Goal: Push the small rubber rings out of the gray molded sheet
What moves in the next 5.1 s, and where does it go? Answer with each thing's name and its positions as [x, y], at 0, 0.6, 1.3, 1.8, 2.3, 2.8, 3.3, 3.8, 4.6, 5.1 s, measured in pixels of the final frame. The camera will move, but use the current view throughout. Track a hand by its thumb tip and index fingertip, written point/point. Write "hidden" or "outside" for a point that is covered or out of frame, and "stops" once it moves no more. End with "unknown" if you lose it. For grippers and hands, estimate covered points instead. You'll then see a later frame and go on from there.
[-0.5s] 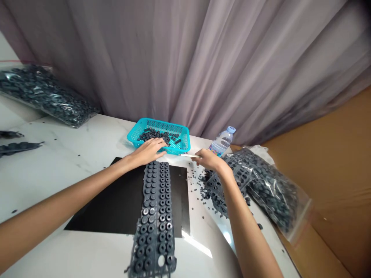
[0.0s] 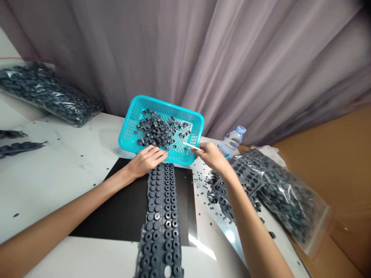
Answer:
teal plastic basket: [162, 131] [162, 122] [162, 124] [164, 130] stops
white stick tool: [194, 147] [202, 135] [173, 160] [177, 159] [176, 161] [207, 162] [206, 156] [162, 161] [146, 151] [145, 148]
left hand: [160, 157]/[168, 156] [154, 144]/[165, 144] [168, 135]/[172, 134] [170, 141]/[172, 139] [159, 155]/[160, 151] [168, 151]/[166, 155] [156, 147]/[156, 149] [126, 146]/[125, 147] [136, 154]/[136, 156] [132, 149]/[131, 153]
right hand: [192, 149]/[195, 156] [198, 136]/[196, 149] [177, 156]/[175, 153] [183, 156]/[179, 153] [185, 159]/[181, 155] [212, 164]/[214, 162] [208, 160]/[212, 162] [167, 155]/[164, 152] [152, 150]/[149, 150] [144, 147]/[142, 147]

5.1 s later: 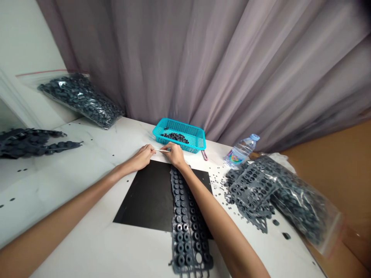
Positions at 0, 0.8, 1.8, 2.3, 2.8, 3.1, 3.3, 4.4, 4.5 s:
white stick tool: [164, 151] [223, 167] [204, 183] [201, 189] [213, 196] [216, 197] [211, 201] [218, 193] [218, 193]
left hand: [154, 151]/[153, 154] [163, 141]/[165, 141] [195, 157]/[195, 158] [168, 151]/[170, 147] [162, 156]/[161, 158] stops
right hand: [163, 149]/[161, 149] [224, 169]/[223, 169] [207, 178]/[203, 176] [202, 180]/[202, 182] [216, 186]/[215, 186] [218, 189]/[216, 188] [213, 190]/[209, 181] [220, 184]/[221, 188] [220, 183]/[221, 185]

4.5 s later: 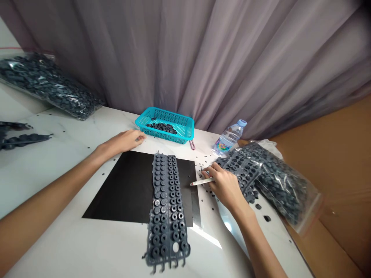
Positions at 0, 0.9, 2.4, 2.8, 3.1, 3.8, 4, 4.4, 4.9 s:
white stick tool: [202, 181] [193, 187] [206, 170] [211, 167] [205, 168] [201, 171] [201, 171] [200, 173] [211, 169]
right hand: [204, 172]/[206, 174] [195, 179]/[189, 171] [212, 172]/[208, 167] [213, 169]/[210, 168] [211, 171]/[208, 169] [208, 173]/[205, 171] [207, 173]/[205, 171] [207, 174]/[203, 172] [216, 170]/[212, 168]

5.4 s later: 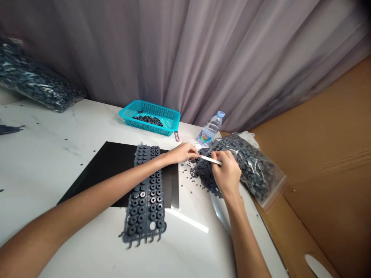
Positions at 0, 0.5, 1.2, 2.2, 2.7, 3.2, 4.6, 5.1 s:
white stick tool: [210, 160] [206, 163] [187, 170] [200, 167] [198, 168] [201, 175] [171, 199] [168, 204]
left hand: [199, 157]/[199, 159] [196, 171]/[195, 160] [159, 179]/[166, 171] [142, 166]/[146, 158] [144, 162]/[150, 152] [137, 187]/[141, 181] [138, 190]/[142, 184] [137, 190]/[141, 184]
right hand: [216, 154]/[214, 156] [210, 156]/[210, 156] [191, 161]/[189, 163] [197, 166]/[203, 169] [201, 159]/[201, 154] [185, 162]/[186, 164] [148, 192]/[148, 191] [146, 192]/[147, 193]

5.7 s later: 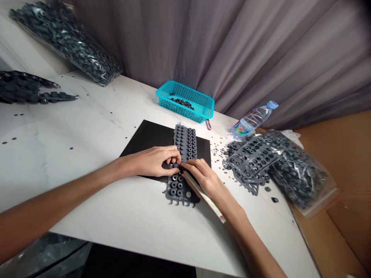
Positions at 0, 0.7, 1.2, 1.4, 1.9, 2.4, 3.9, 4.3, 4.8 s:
white stick tool: [205, 197] [205, 201] [209, 193] [208, 194] [207, 204] [217, 188] [220, 188] [211, 194] [205, 200]
right hand: [185, 174]/[181, 166] [186, 175]/[179, 168] [186, 177]/[184, 172] [186, 175]/[184, 170] [186, 174]/[182, 168] [196, 170]/[193, 164] [200, 164]/[197, 158] [185, 176]/[186, 174] [186, 174]/[184, 169]

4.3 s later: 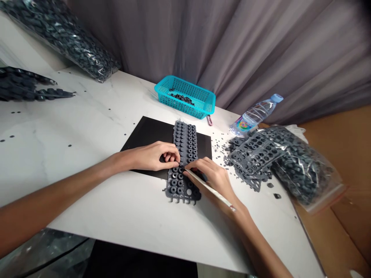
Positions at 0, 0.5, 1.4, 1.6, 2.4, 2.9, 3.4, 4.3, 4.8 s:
white stick tool: [212, 190] [205, 196] [210, 194] [210, 194] [208, 199] [218, 183] [213, 191] [207, 197] [207, 202]
right hand: [185, 173]/[186, 170] [186, 171]/[184, 166] [187, 171]/[186, 169] [186, 173]/[187, 170] [185, 170]/[182, 164] [204, 156]/[203, 149] [188, 173]/[187, 170] [186, 174]/[181, 166] [186, 170]/[183, 164]

